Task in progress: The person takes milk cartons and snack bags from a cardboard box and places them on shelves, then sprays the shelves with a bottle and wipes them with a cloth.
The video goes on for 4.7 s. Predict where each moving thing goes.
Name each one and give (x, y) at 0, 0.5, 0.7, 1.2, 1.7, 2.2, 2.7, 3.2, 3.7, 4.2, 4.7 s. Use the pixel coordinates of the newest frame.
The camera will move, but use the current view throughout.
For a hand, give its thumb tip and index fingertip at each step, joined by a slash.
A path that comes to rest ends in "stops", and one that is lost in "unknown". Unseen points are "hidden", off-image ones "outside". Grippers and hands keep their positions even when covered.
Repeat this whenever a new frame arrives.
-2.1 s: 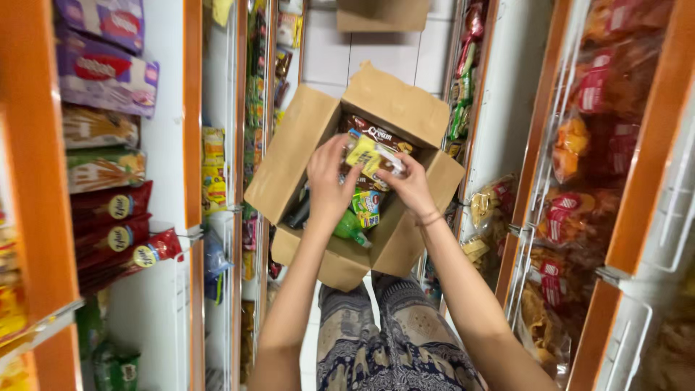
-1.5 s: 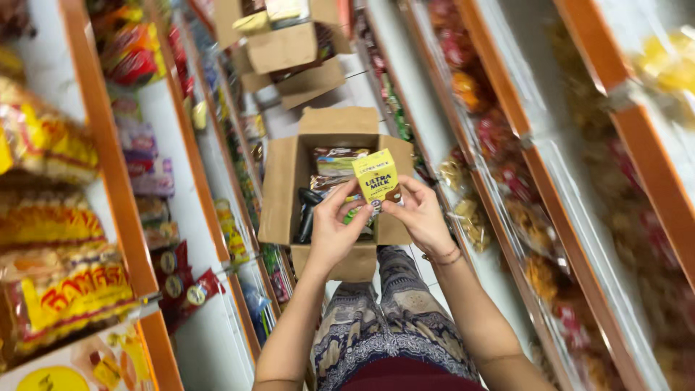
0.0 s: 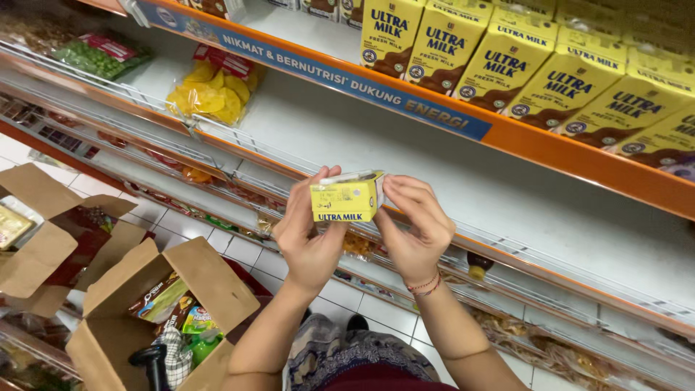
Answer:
yellow Ultra Milk carton: (345, 199) (426, 95) (450, 93) (457, 82) (419, 93) (389, 49) (390, 36) (389, 19) (390, 17) (402, 20) (402, 26)
yellow Ultra Milk carton: (445, 46) (445, 46) (445, 46) (445, 46) (445, 46) (445, 46) (445, 46) (457, 35) stops
left hand: (343, 205)/(327, 171) (395, 101)/(376, 59) (403, 92)/(395, 50) (413, 91)/(401, 51) (377, 81)/(368, 48) (352, 63)/(339, 25) (360, 58)/(342, 20) (360, 49)/(343, 14) (361, 45)/(346, 8) (366, 44)/(356, 5) (365, 52)/(356, 16)
right hand: (376, 205)/(385, 184) (426, 110)/(443, 101) (442, 111)/(459, 103) (447, 114)/(466, 115) (411, 105)/(435, 89) (381, 79)/(404, 64) (389, 83)/(416, 57) (449, 65)/(474, 30) (458, 66)/(477, 45) (403, 76)/(430, 53) (399, 82)/(409, 74)

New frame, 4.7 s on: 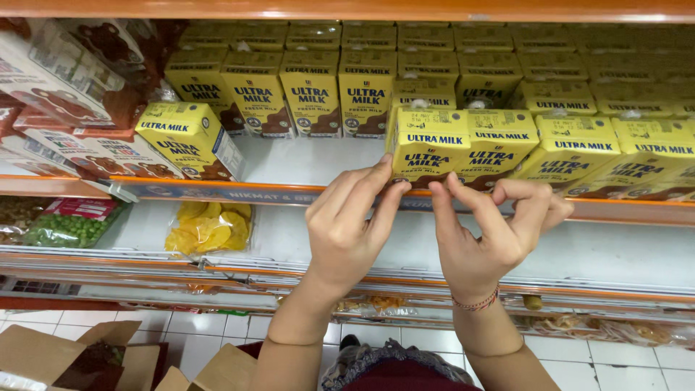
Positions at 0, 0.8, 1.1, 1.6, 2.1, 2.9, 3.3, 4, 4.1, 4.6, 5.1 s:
left hand: (402, 183)/(388, 159) (399, 196)/(384, 157) (378, 281)/(371, 264) outside outside outside outside outside outside outside outside
right hand: (435, 190)/(451, 187) (432, 186)/(450, 183) (390, 268)/(401, 264) (284, 380)/(280, 376) outside outside outside outside outside (182, 389)/outside outside

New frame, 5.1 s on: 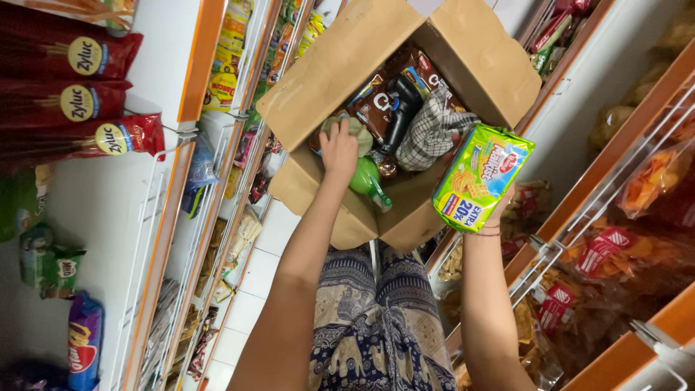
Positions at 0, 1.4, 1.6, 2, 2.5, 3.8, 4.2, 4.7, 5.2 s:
green cracker pack: (483, 177) (516, 312) (533, 379) outside outside outside outside outside (577, 277)
pale green cloth: (347, 133) outside hidden hidden hidden hidden hidden hidden (356, 154)
left hand: (351, 142)/(350, 135) outside outside outside outside outside outside outside (360, 153)/(360, 133)
right hand: (514, 164)/(477, 133) (593, 323)/(520, 238) outside/(549, 285) outside/(651, 313) outside outside outside outside/(560, 343) (676, 305)/(619, 226)

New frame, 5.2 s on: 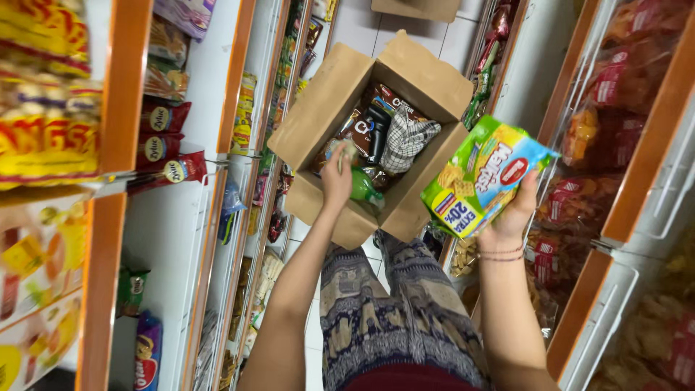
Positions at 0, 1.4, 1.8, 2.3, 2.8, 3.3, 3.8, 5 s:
green cracker pack: (485, 177) (441, 190) (453, 173) (453, 194) (424, 268) (442, 252) (433, 279) (336, 236)
white checkered cloth: (407, 138) (412, 157) (393, 194) (396, 220) (370, 232) (387, 252) (365, 259) (303, 221)
left hand: (346, 156)/(344, 143) (402, 188)/(407, 158) (409, 248)/(422, 224) (411, 287)/(437, 268) (359, 268)/(363, 231) (394, 294)/(373, 254) (373, 298)/(371, 244) (302, 259)/(268, 207)
right hand: (538, 171)/(501, 141) (459, 186)/(446, 169) (457, 196)/(425, 177) (437, 219)/(401, 180) (459, 247)/(404, 223) (415, 284)/(427, 225) (460, 282)/(423, 212) (316, 272)/(360, 160)

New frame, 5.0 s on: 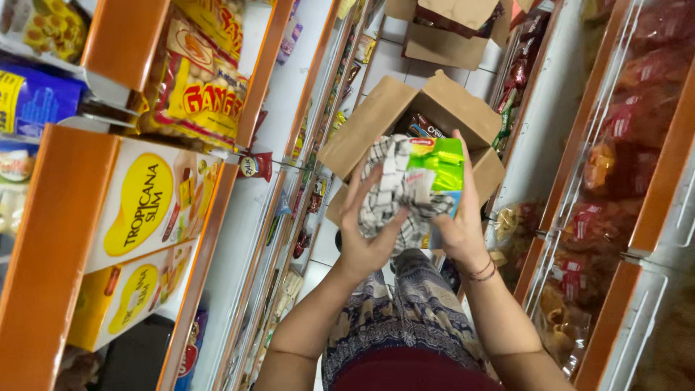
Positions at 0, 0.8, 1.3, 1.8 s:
green cracker pack: (437, 185) (422, 227) (455, 178) (460, 167)
white checkered cloth: (393, 187) (383, 156) (374, 176) (373, 178)
left hand: (402, 208)/(381, 164) (390, 149)/(377, 141) (397, 189)/(394, 156) (416, 165)/(400, 147)
right hand: (424, 207)/(455, 132) (442, 217)/(425, 204) (470, 169)/(462, 164) (471, 158)/(468, 151)

